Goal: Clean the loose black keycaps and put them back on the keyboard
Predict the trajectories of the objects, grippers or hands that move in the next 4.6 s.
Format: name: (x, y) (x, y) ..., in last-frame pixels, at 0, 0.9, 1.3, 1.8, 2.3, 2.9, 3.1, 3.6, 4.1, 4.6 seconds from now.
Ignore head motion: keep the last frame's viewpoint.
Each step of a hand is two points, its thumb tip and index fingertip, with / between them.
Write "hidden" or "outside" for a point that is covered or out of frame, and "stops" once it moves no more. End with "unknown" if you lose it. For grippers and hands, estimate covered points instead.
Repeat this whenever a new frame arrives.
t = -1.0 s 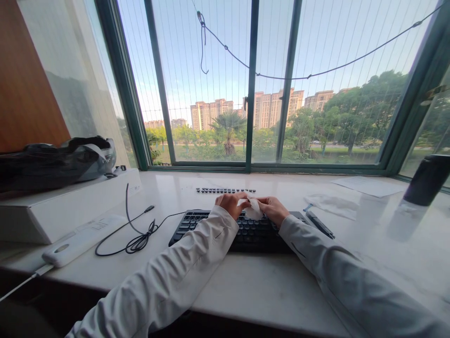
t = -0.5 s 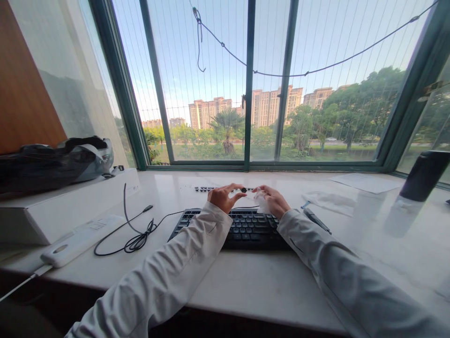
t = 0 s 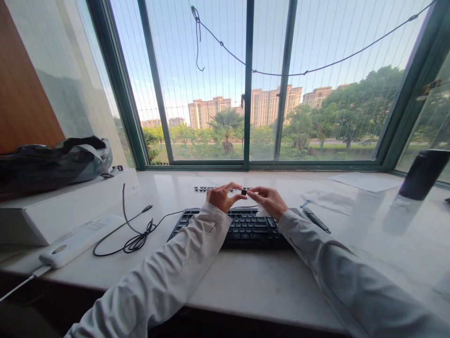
white cleaning wipe: (260, 207) (260, 220) hidden hidden hidden hidden hidden hidden hidden hidden
black keycap: (244, 192) (243, 204) (240, 210) (240, 211) (240, 211) (240, 211) (240, 211) hidden hidden hidden
left hand: (248, 196)/(241, 189) (244, 207)/(242, 203) (240, 212)/(237, 209) (241, 214)/(236, 211) (240, 214)/(234, 211) (240, 213)/(233, 212) (240, 213)/(235, 211) (240, 214)/(236, 212) (240, 216)/(236, 212) (237, 217)/(235, 214)
right hand: (248, 193)/(247, 194) (243, 204)/(244, 206) (244, 211)/(243, 210) (243, 213)/(243, 213) (244, 213)/(243, 213) (244, 213)/(243, 213) (244, 213)/(243, 213) (241, 215)/(241, 212) (240, 215)/(241, 214) (240, 216)/(242, 217)

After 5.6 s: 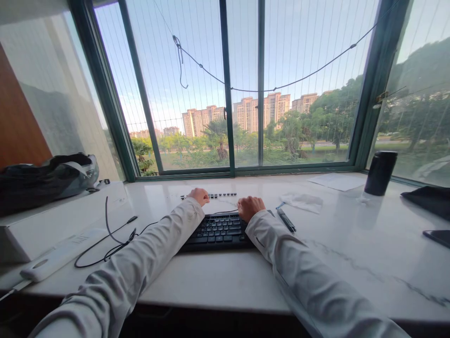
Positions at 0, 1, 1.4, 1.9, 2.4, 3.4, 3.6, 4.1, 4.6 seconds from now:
white cleaning wipe: hidden (235, 196) (240, 203) (229, 205) (233, 201) (224, 203) (226, 203) (230, 203) (226, 204)
black keycap: hidden (221, 190) (228, 203) (222, 203) hidden hidden hidden hidden (225, 196)
left hand: (209, 202)/(208, 201) (223, 193)/(223, 193) (228, 208)/(229, 204) (226, 207)/(225, 206) (228, 206)/(226, 201) (226, 205)/(227, 194) (226, 205)/(226, 193) (228, 205)/(227, 195) (226, 200)/(225, 193)
right hand: (237, 204)/(241, 209) (236, 199)/(232, 194) (237, 195)/(238, 195) (222, 203)/(224, 206) (232, 194)/(227, 198) (222, 202)/(222, 205) (225, 201)/(224, 205) (229, 196)/(229, 201) (227, 196)/(225, 199)

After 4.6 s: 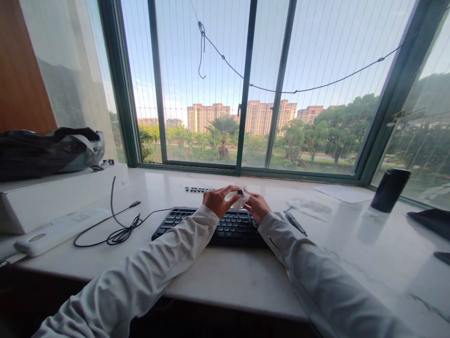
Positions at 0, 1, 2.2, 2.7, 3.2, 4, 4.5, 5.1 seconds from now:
left hand: (241, 196)/(239, 189) (240, 196)/(240, 190) (241, 201)/(237, 196) (240, 195)/(237, 188) (240, 196)/(239, 191) (240, 197)/(237, 194) (239, 199)/(237, 197) (238, 200)/(234, 197)

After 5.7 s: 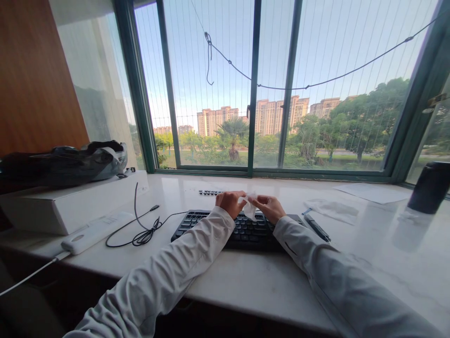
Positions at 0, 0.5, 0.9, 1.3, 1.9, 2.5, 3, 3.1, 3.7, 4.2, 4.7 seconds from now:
white cleaning wipe: (250, 207) (253, 207) (254, 207) (257, 205) (263, 208) hidden hidden hidden hidden hidden hidden
black keycap: hidden hidden hidden (250, 195) (249, 195) (250, 200) (248, 200) (248, 200) (248, 205) (246, 209) (245, 212)
left hand: (247, 200)/(247, 196) (249, 203)/(250, 196) (249, 204)/(249, 196) (253, 199)/(250, 193) (248, 198)/(250, 193) (249, 200)/(252, 197) (250, 203)/(254, 188) (251, 203)/(253, 191) (236, 209)/(237, 204) (237, 220)/(236, 216) (236, 220)/(237, 216)
right hand: (250, 199)/(248, 201) (252, 197)/(252, 205) (253, 198)/(252, 204) (257, 193)/(254, 197) (259, 199)/(258, 194) (249, 201)/(251, 205) (249, 201)/(251, 209) (250, 201)/(252, 208) (248, 204)/(248, 209) (246, 208)/(247, 214) (244, 211)/(244, 214)

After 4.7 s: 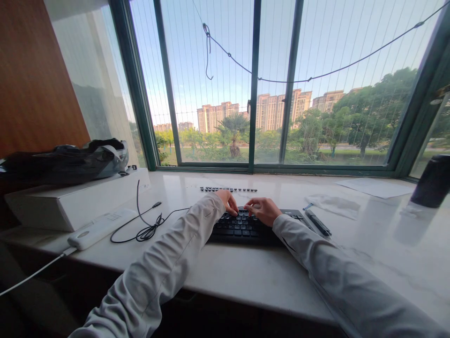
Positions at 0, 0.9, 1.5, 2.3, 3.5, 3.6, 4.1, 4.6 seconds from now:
white cleaning wipe: hidden hidden hidden (257, 198) (259, 193) (259, 195) (261, 197) (264, 190)
black keycap: (246, 207) (238, 215) hidden hidden hidden hidden hidden hidden
black keycap: hidden hidden hidden hidden (249, 187) (252, 191) (256, 193) (257, 192)
left hand: (237, 216)/(238, 212) (237, 214)/(237, 211) (235, 216)/(236, 212) (229, 193)/(228, 192) (251, 189)/(250, 187) (253, 193)/(251, 192) (255, 199)/(254, 196) (259, 197)/(256, 190)
right hand: (245, 206)/(245, 210) (237, 214)/(239, 215) (239, 216)/(239, 216) (258, 203)/(251, 198) (265, 200)/(256, 186) (263, 197)/(258, 189) (260, 192)/(258, 191) (271, 182)/(256, 184)

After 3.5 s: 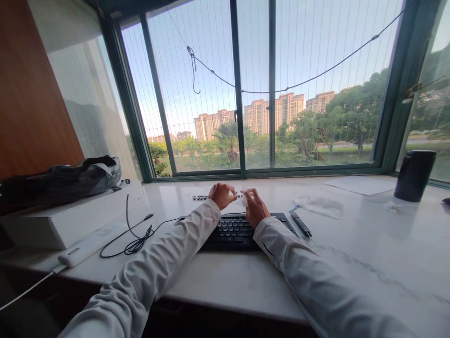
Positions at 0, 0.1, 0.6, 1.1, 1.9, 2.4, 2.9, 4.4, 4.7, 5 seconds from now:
white cleaning wipe: (243, 199) (243, 201) (246, 203) (247, 196) (239, 211) (236, 210) (238, 204) (238, 202) (237, 201) (240, 197)
left hand: (236, 195)/(235, 194) (237, 200)/(237, 199) (240, 205)/(239, 202) (241, 203)/(240, 197) (240, 208)/(242, 194) (239, 211)/(242, 196) (240, 207)/(238, 193) (239, 202)/(237, 193) (239, 203)/(237, 193) (242, 206)/(238, 190)
right hand: (250, 206)/(241, 193) (248, 203)/(243, 195) (244, 198)/(244, 197) (253, 188)/(240, 190) (235, 205)/(234, 210) (234, 208)/(231, 212) (238, 203)/(239, 207) (238, 198)/(236, 200) (237, 198)/(236, 199) (239, 199)/(239, 203)

